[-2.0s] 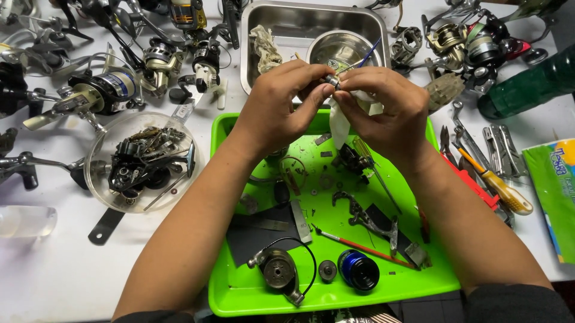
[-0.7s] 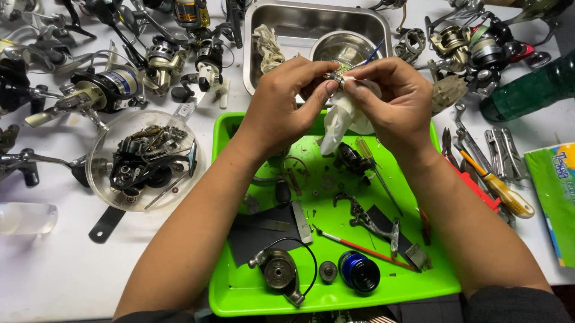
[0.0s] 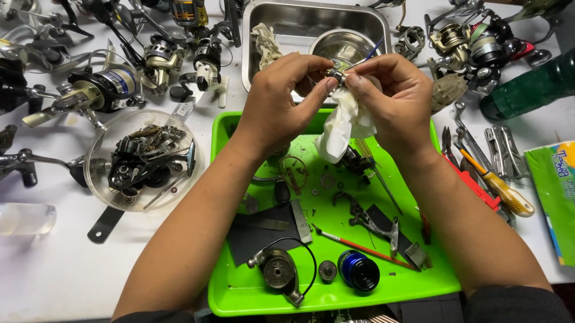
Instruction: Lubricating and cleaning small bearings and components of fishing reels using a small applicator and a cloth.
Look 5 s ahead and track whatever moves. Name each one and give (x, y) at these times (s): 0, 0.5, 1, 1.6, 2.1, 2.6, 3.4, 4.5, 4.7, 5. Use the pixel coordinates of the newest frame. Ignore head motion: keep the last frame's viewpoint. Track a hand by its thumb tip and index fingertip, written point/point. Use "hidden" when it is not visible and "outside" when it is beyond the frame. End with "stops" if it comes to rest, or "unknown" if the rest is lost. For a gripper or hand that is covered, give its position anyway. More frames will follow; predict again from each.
white cleaning tissue: (342, 124) (343, 125) (343, 126) (344, 124) (341, 126) (342, 129) (340, 119) (333, 116) (354, 114) (355, 131)
left hand: (336, 83)/(332, 68) (334, 82)/(334, 69) (333, 82)/(334, 68) (328, 82)/(338, 64) (326, 79)/(331, 71) (329, 83)/(332, 77) (328, 80)/(327, 81) (329, 71)/(318, 84) (321, 65)/(315, 79) (326, 71)/(315, 84)
right hand: (349, 78)/(357, 73) (350, 77)/(357, 72) (348, 78)/(357, 73) (353, 76)/(360, 69) (344, 91)/(348, 75) (348, 91)/(355, 72) (348, 89)/(354, 78) (344, 90)/(357, 77) (372, 68)/(373, 55) (336, 93)/(346, 66)

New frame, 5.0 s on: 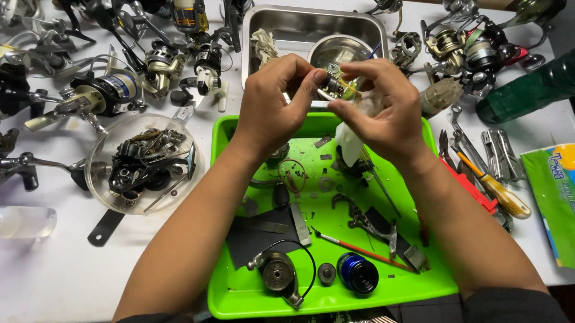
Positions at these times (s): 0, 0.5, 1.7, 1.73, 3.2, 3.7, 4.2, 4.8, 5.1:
white cleaning tissue: (352, 135) (346, 140) (347, 150) (347, 150) (365, 131) (363, 135) (369, 140) (373, 173) (376, 169)
brass pinion gear shaft with silver bearing: (328, 82) (333, 88) (326, 93) (326, 93) (338, 99) (340, 99) (317, 63) stops
small dark roller bearing: (332, 84) (338, 91) (327, 96) (327, 96) (345, 95) (350, 93) (351, 89) (325, 133) (329, 125)
left hand: (324, 76)/(314, 89) (330, 82)/(318, 92) (328, 82)/(328, 81) (328, 82)/(328, 82) (330, 108)/(336, 99) (332, 110)/(337, 101) (313, 80)/(319, 70) stops
right hand: (334, 98)/(343, 71) (331, 97)/(339, 77) (330, 106)/(329, 99) (329, 107)/(329, 100) (345, 107)/(343, 76) (346, 102)/(345, 84) (348, 101)/(344, 84) (325, 143)/(322, 127) (335, 135)/(324, 120)

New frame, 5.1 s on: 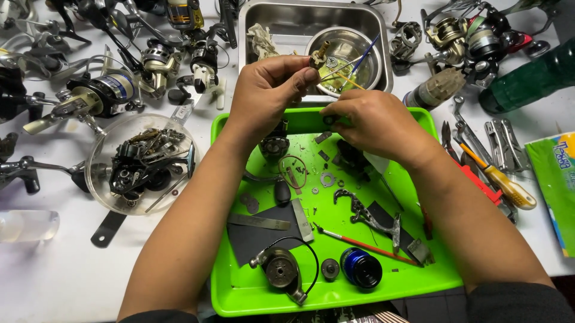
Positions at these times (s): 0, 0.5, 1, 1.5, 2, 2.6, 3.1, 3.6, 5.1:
white cleaning tissue: (377, 162) (381, 166) (362, 132) (367, 134) (366, 137) (371, 136) (371, 134) (369, 133) (368, 127)
brass pinion gear shaft with silver bearing: (319, 56) (321, 55) (338, 86) (341, 91) (341, 90) (338, 88) (339, 91) (338, 92) (341, 84)
small dark roller bearing: (329, 119) (325, 132) (321, 139) stops
left hand: (313, 75)/(314, 65) (314, 75)/(317, 67) (330, 97)/(335, 87) (330, 100)/(336, 88) (327, 94)/(335, 82) (327, 94)/(334, 85) (327, 97)/(334, 88) (328, 98)/(336, 90) (330, 89)/(336, 76)
right hand: (335, 128)/(323, 114) (336, 135)/(322, 121) (342, 96)/(341, 77) (341, 95)/(339, 82) (339, 93)/(341, 81) (341, 92)/(338, 77) (342, 96)/(336, 78) (342, 98)/(338, 81) (348, 89)/(347, 79)

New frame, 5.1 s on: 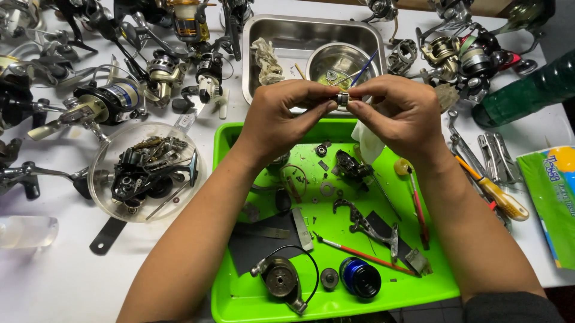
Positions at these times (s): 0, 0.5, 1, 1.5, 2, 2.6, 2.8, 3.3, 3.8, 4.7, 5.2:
white cleaning tissue: (368, 140) (357, 138) (356, 139) (361, 141) (360, 144) (358, 148) (358, 153) (352, 149) (358, 144) stops
left hand: (333, 103)/(339, 91) (331, 104)/(340, 96) (329, 101)/(339, 95) (332, 105)/(336, 93) (342, 111)/(342, 89) (337, 107)/(342, 87) (337, 107)/(343, 87) (335, 102)/(339, 84) stops
right hand: (350, 103)/(348, 94) (347, 104)/(348, 95) (345, 102)/(346, 93) (343, 104)/(343, 95) (345, 103)/(347, 93) (345, 103)/(345, 94) (347, 105)/(347, 96) (343, 103)/(344, 87) (346, 103)/(348, 85) (336, 113)/(342, 90) (342, 111)/(347, 90)

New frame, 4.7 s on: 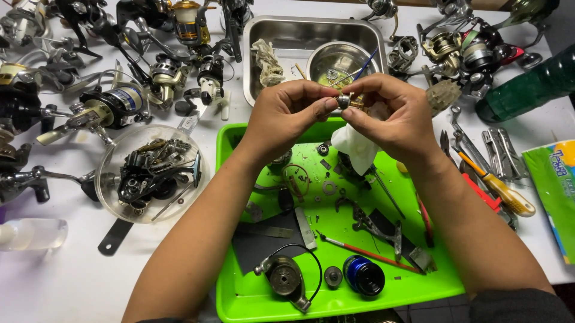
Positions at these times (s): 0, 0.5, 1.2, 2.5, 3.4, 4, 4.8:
white cleaning tissue: (357, 145) (356, 143) (355, 143) (359, 141) (367, 141) (370, 145) (370, 148)
brass pinion gear shaft with silver bearing: (347, 101) (345, 100) (343, 102) (341, 105) (336, 95) stops
left hand: (335, 103)/(335, 91) (336, 101)/(335, 91) (340, 107)/(341, 89) (342, 114)/(341, 93) (337, 105)/(335, 83) stops
right hand: (336, 112)/(341, 89) (342, 111)/(347, 89) (335, 108)/(337, 91) (346, 99)/(346, 96) (350, 95)/(345, 89) (350, 98)/(344, 96) (346, 100)/(341, 96)

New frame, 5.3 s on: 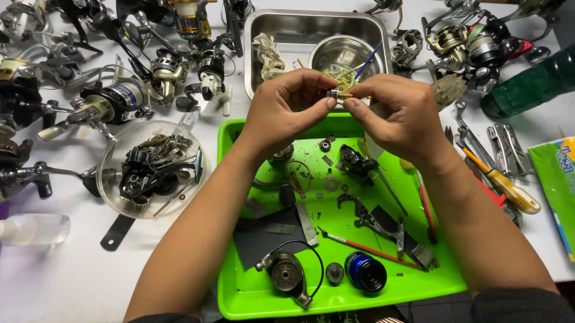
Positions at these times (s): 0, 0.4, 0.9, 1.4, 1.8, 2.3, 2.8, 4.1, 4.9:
brass pinion gear shaft with silver bearing: (337, 94) (338, 95) (336, 98) (337, 99) (334, 100) (334, 102) stops
left hand: (337, 103)/(336, 84) (337, 105)/(337, 86) (337, 107)/(337, 87) (334, 105)/(338, 87) (335, 111)/(338, 91) stops
right hand: (349, 94)/(343, 94) (347, 97)/(341, 92) (349, 96)/(339, 99) (343, 102)/(339, 99) (346, 97)/(338, 103) (342, 101)/(337, 108) (339, 104)/(336, 107) (338, 107)/(332, 107) (339, 108)/(336, 105)

